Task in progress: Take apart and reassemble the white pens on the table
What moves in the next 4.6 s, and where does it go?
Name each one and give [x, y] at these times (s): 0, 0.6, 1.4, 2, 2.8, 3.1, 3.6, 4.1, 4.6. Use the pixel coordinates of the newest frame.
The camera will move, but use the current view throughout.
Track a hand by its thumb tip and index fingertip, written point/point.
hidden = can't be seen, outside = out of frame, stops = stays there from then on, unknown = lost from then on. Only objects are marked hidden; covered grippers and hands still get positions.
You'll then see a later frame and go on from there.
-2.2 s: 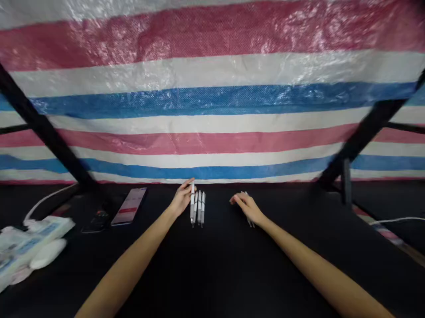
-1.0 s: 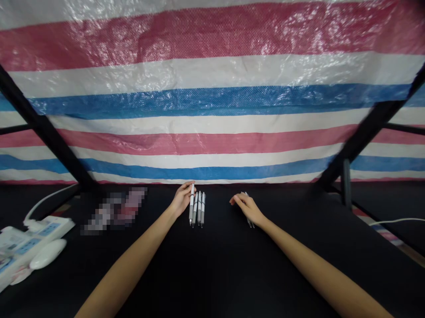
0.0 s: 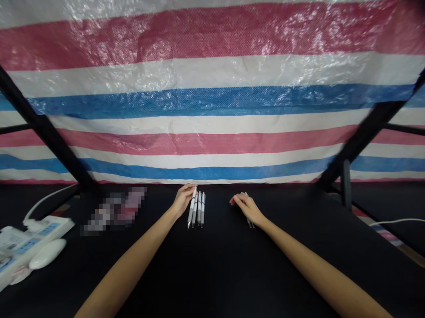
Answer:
white pen with grey grip: [192, 208] [194, 215] [190, 217] stops
white pen with grey grip: [249, 222] [249, 222] [239, 212] [221, 201] [216, 197] stops
left hand: [196, 188]/[196, 185] [202, 194]/[202, 191] [201, 196]/[203, 193] [209, 200]/[211, 193] [206, 197]/[206, 193] [205, 193]/[204, 200] [206, 195]/[204, 202] [208, 199]/[206, 197] [209, 201]/[207, 197]
right hand: [233, 195]/[231, 205] [236, 193]/[238, 199] [239, 208]/[238, 207] [229, 202]/[224, 201] [228, 197]/[224, 199] stops

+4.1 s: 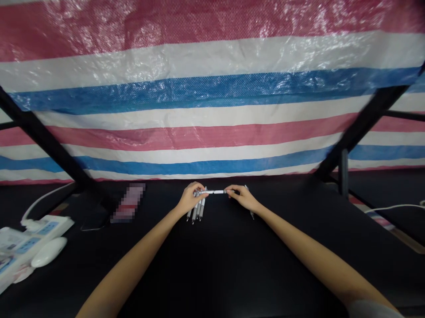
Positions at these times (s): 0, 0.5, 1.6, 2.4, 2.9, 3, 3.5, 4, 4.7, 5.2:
left hand: [207, 193]/[205, 191] [208, 195]/[206, 191] [204, 188]/[200, 201] [206, 190]/[204, 189] [206, 193]/[206, 190] [206, 192]/[206, 189] [201, 184]/[202, 191] [193, 179]/[195, 186] stops

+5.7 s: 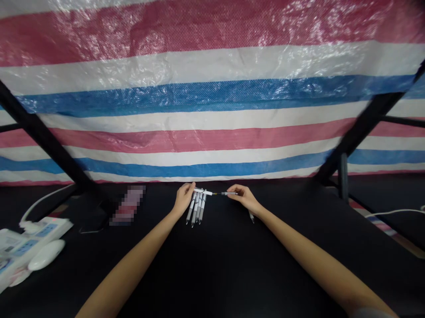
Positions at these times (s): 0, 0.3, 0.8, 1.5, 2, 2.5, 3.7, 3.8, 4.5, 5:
left hand: [195, 183]/[196, 192] [203, 190]/[202, 194] [205, 192]/[203, 195] [206, 193]/[204, 196] [206, 195]/[204, 195] [201, 188]/[202, 196] [204, 191]/[204, 198] [205, 194]/[205, 195] [204, 192]/[204, 198] [205, 195]/[206, 192]

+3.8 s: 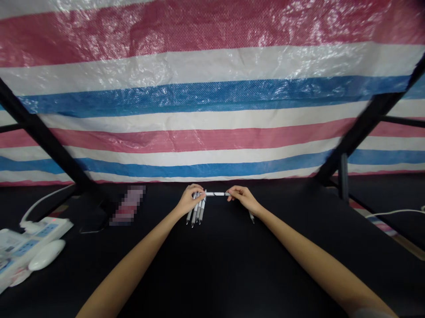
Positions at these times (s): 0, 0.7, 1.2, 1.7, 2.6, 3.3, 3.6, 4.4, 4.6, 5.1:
white pen with grey grip: [216, 193] [216, 192] [216, 194] [216, 193] [217, 192] [192, 202] stops
left hand: [205, 194]/[205, 195] [204, 192]/[204, 198] [205, 195]/[206, 192] [204, 192]/[204, 197] [205, 194]/[205, 191] [194, 182]/[194, 178] [196, 184]/[197, 182] [194, 182]/[194, 180] stops

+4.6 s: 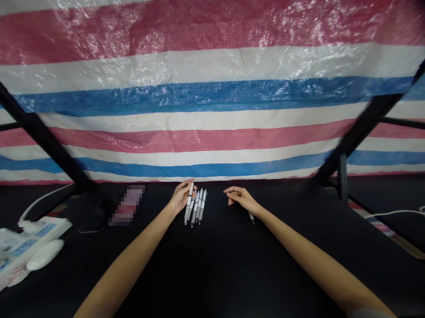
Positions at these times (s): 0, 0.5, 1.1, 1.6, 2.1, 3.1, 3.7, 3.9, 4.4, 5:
white pen with grey grip: [189, 202] [191, 202] [191, 203] [188, 200] [189, 202] [188, 212] [186, 219] stops
white pen with grey grip: [252, 217] [252, 217] [252, 217] [252, 217] [252, 217] [252, 217] [243, 203] [234, 196] [220, 191] [220, 190]
left hand: [194, 183]/[194, 181] [193, 184]/[193, 178] [193, 184]/[192, 182] [189, 181]/[189, 179] [192, 182]/[190, 182] [199, 192]/[203, 192] [208, 199]/[206, 189] [207, 198]/[206, 190] [205, 195]/[205, 190] [206, 194]/[207, 186]
right hand: [226, 194]/[223, 193] [226, 194]/[223, 193] [226, 194]/[223, 193] [226, 194]/[223, 194] [226, 194]/[224, 195] [232, 196]/[232, 192] [243, 205]/[248, 208] [236, 198]/[240, 202] [227, 192]/[226, 193] [231, 191]/[227, 189]

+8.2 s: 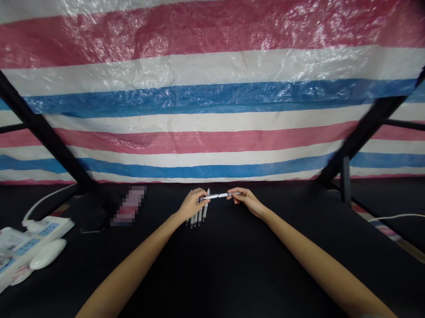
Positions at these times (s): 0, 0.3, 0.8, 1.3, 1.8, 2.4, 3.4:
left hand: [209, 199]/[208, 200] [209, 198]/[210, 196] [208, 195]/[207, 203] [211, 200]/[210, 197] [209, 196]/[208, 202] [199, 187]/[196, 197] [200, 187]/[198, 198]
right hand: [232, 194]/[228, 192] [232, 194]/[228, 192] [231, 195]/[228, 194] [231, 195]/[228, 194] [231, 195]/[229, 193] [238, 189]/[236, 189] [236, 191]/[234, 190]

